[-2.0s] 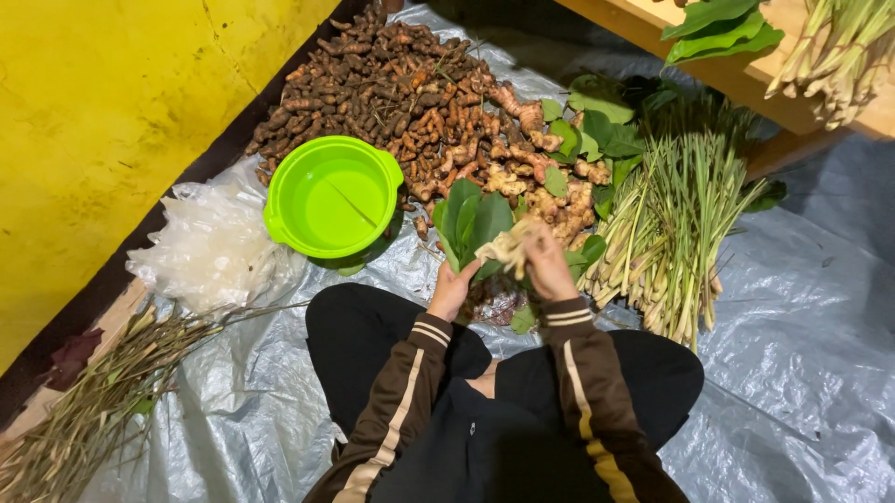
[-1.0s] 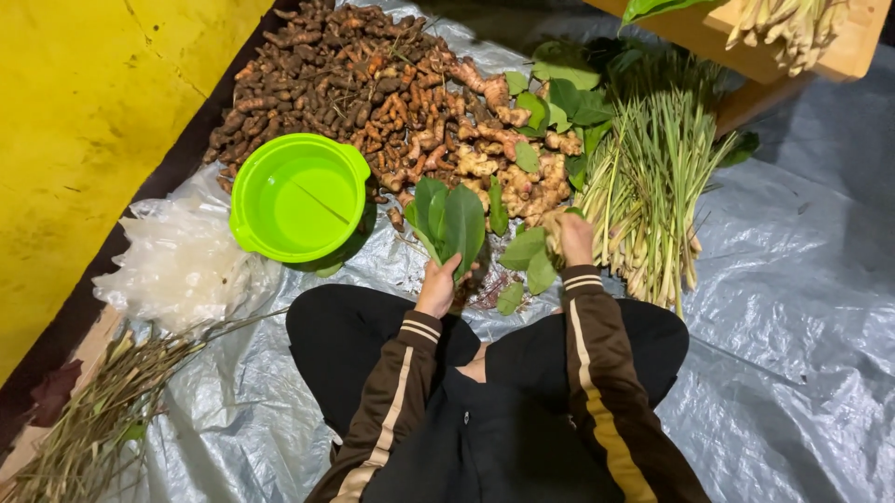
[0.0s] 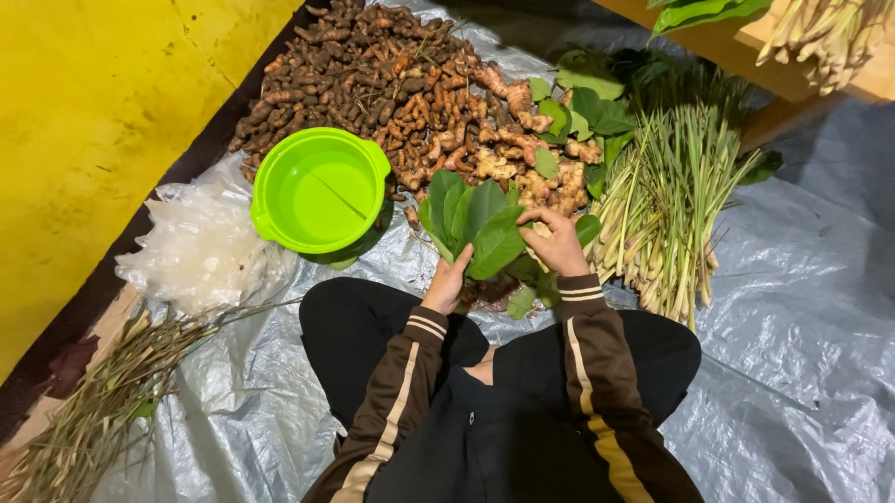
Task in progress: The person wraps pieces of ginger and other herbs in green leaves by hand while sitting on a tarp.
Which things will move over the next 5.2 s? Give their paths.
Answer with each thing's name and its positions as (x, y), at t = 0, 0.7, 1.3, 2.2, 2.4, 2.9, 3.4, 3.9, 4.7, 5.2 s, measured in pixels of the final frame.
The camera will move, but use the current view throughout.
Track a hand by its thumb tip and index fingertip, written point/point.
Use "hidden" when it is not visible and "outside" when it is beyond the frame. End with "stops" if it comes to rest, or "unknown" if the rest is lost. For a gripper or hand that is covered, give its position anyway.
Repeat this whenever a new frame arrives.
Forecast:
beige wiping cloth: (540, 232) (481, 253) (498, 212) (495, 229) (498, 228) (563, 241) (556, 236) (548, 229) (474, 253) (506, 233)
left hand: (467, 242)/(465, 232) (477, 248)/(469, 231) (486, 253)/(480, 237) (492, 260)/(488, 246) (501, 262)/(501, 255) (486, 255)/(491, 258) (481, 247)/(479, 243) (469, 246)/(469, 238) (467, 246)/(473, 234) (478, 252)/(482, 238)
right hand: (521, 229)/(518, 218) (477, 265)/(481, 247) (503, 206)/(507, 195) (504, 220)/(508, 213) (508, 218)/(512, 211) (565, 226)/(566, 225) (557, 248)/(568, 222) (542, 234)/(538, 210) (469, 262)/(470, 246) (512, 224)/(510, 205)

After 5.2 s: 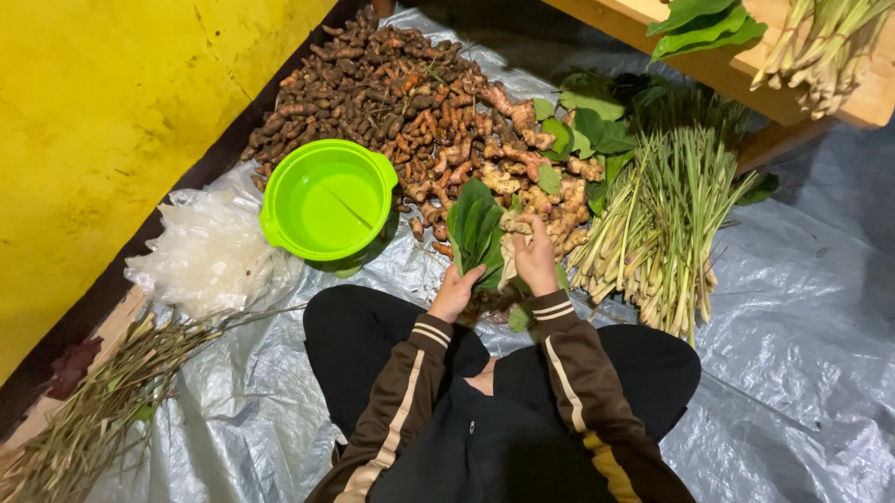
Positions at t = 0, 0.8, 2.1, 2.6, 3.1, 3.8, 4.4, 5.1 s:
beige wiping cloth: (512, 243) (507, 235) hidden (553, 269) (515, 257) (486, 257) (531, 240) (507, 237)
oval green leaf: hidden hidden (536, 280) (522, 246) hidden hidden hidden hidden
right hand: (518, 235)/(516, 216) (511, 231)/(512, 216) (542, 283)/(559, 286) (546, 235)/(545, 230) (510, 239)/(512, 234) (486, 257)/(490, 241) (542, 222)/(544, 212) (509, 240)/(514, 228)

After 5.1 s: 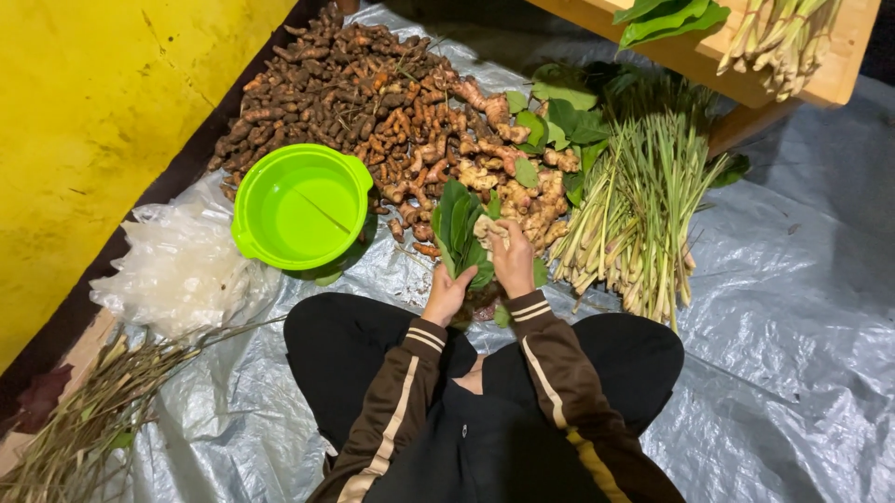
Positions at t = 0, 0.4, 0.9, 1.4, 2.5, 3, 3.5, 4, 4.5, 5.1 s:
bunch of green leaves: (460, 229) (452, 234) (439, 233) (438, 232) (443, 225) (440, 216) (451, 219) (448, 225) (445, 221) (433, 225)
beige wiping cloth: (488, 231) (537, 242) hidden hidden (489, 267) (461, 251) (482, 231) (497, 234) (481, 241) (550, 245)
left hand: (479, 265)/(475, 247) (465, 260)/(461, 244) (456, 257)/(447, 241) (455, 257)/(447, 240) (463, 255)/(452, 238) (463, 257)/(454, 237) (473, 261)/(471, 244) (468, 256)/(460, 237) (471, 258)/(466, 240) (450, 249)/(438, 234)
right hand: (490, 234)/(495, 221) (544, 230)/(539, 225) (509, 284)/(502, 268) (510, 274)/(509, 273) (496, 244)/(499, 236) (453, 263)/(455, 253) (476, 224)/(485, 218) (497, 232)/(500, 217) (475, 226)/(483, 217) (561, 209)/(566, 212)

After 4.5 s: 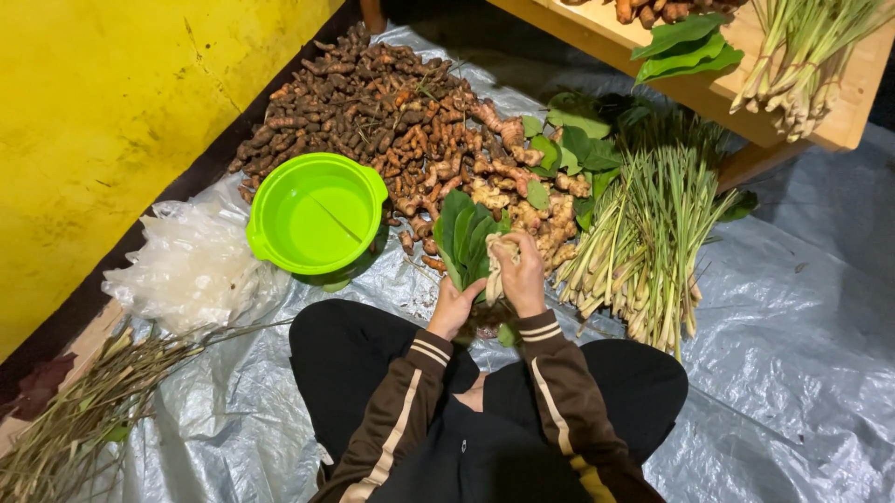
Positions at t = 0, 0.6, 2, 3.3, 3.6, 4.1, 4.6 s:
bunch of green leaves: (464, 239) (451, 242) (441, 240) (490, 205) (488, 202) (481, 205) (459, 219)
beige wiping cloth: (498, 261) (563, 269) hidden hidden hidden (584, 212) (581, 240)
broad glossy green leaf: hidden hidden (595, 147) (574, 137) (584, 116) (536, 172) (535, 206)
left hand: (487, 277)/(484, 259) (467, 267)/(455, 251) (454, 261)/(446, 246) (493, 225)/(486, 214) (492, 221)/(487, 211) (489, 226)/(481, 215) (472, 232)/(456, 227)
right hand: (493, 245)/(501, 238) (577, 236)/(580, 238) (579, 237)/(583, 228) (581, 158)/(578, 147) (595, 140)/(592, 131) (582, 185)/(595, 193) (574, 222)/(588, 221)

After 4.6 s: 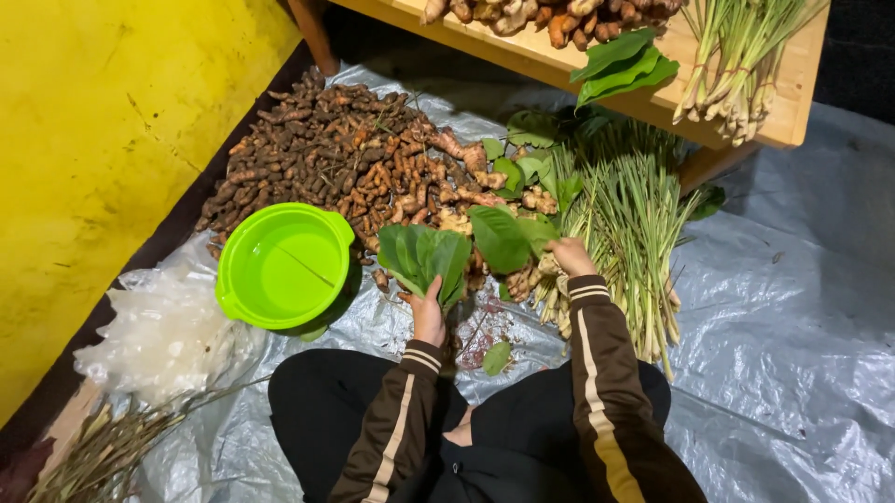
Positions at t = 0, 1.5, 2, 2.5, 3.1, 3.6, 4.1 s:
bunch of green leaves: (424, 260) (431, 263) (429, 258) (433, 254) (435, 255) (441, 256) (519, 216)
beige wiping cloth: (551, 264) (539, 263) (496, 277) (465, 280) (466, 278) (493, 308) (490, 313)
broad glossy green leaf: (499, 238) (465, 274) hidden hidden hidden hidden hidden
left hand: (437, 273)/(423, 267) (434, 278)/(428, 277) (436, 280)/(434, 279) (446, 287)/(447, 282) (445, 282)/(443, 277) (442, 281)/(441, 272) (502, 247)/(485, 207)
right hand: (541, 248)/(557, 243) (528, 244)/(526, 241) (502, 264)/(513, 248) (469, 275)/(471, 260) (466, 286)/(469, 267) (485, 286)/(488, 267) (511, 245)/(516, 252)

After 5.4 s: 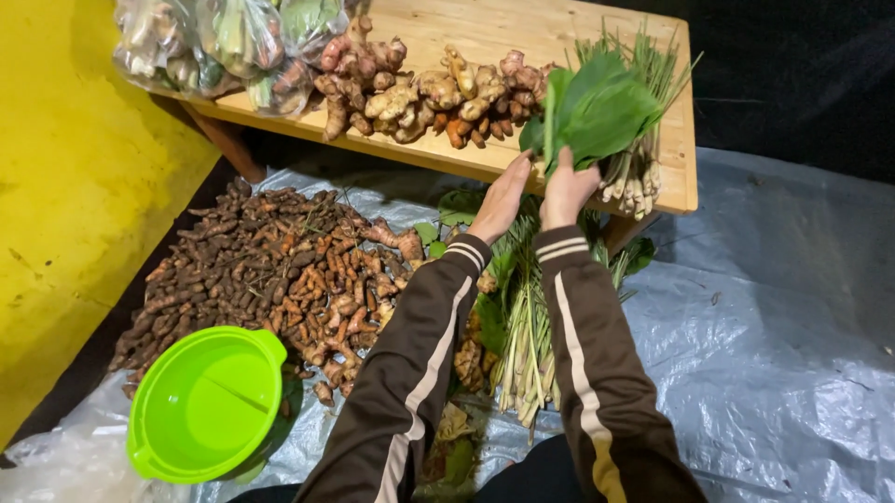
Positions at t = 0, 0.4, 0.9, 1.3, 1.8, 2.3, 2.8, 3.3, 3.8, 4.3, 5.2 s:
bunch of green leaves: (597, 112) (568, 123) (566, 132) (546, 145) stops
beige wiping cloth: (453, 422) (453, 422) (453, 422) (453, 422) (406, 392) (453, 388) (431, 406) (403, 424) (411, 423) (410, 417) (430, 400)
dark green veined leaf: hidden hidden hidden (426, 358) (428, 349) (421, 350) (415, 368) (407, 387) (395, 409) (405, 388) (355, 401)
left hand: (525, 160)/(530, 151) (512, 175)/(507, 172) (476, 242)/(472, 231) (378, 357)/(380, 348) (363, 406)/(369, 396) (417, 363)/(402, 360) (406, 404)/(403, 395) (402, 442)/(405, 421) (388, 449)/(387, 428) (393, 445)/(393, 433) (355, 421)/(360, 404)
right hand: (566, 160)/(581, 161) (537, 153)/(601, 130) (545, 180)/(554, 158) (433, 361)/(437, 360) (417, 395)/(420, 389) (470, 378)/(464, 363) (438, 402)/(441, 387) (412, 414)/(412, 406) (421, 404)/(427, 409) (401, 408)/(418, 396) (427, 387)/(425, 377)

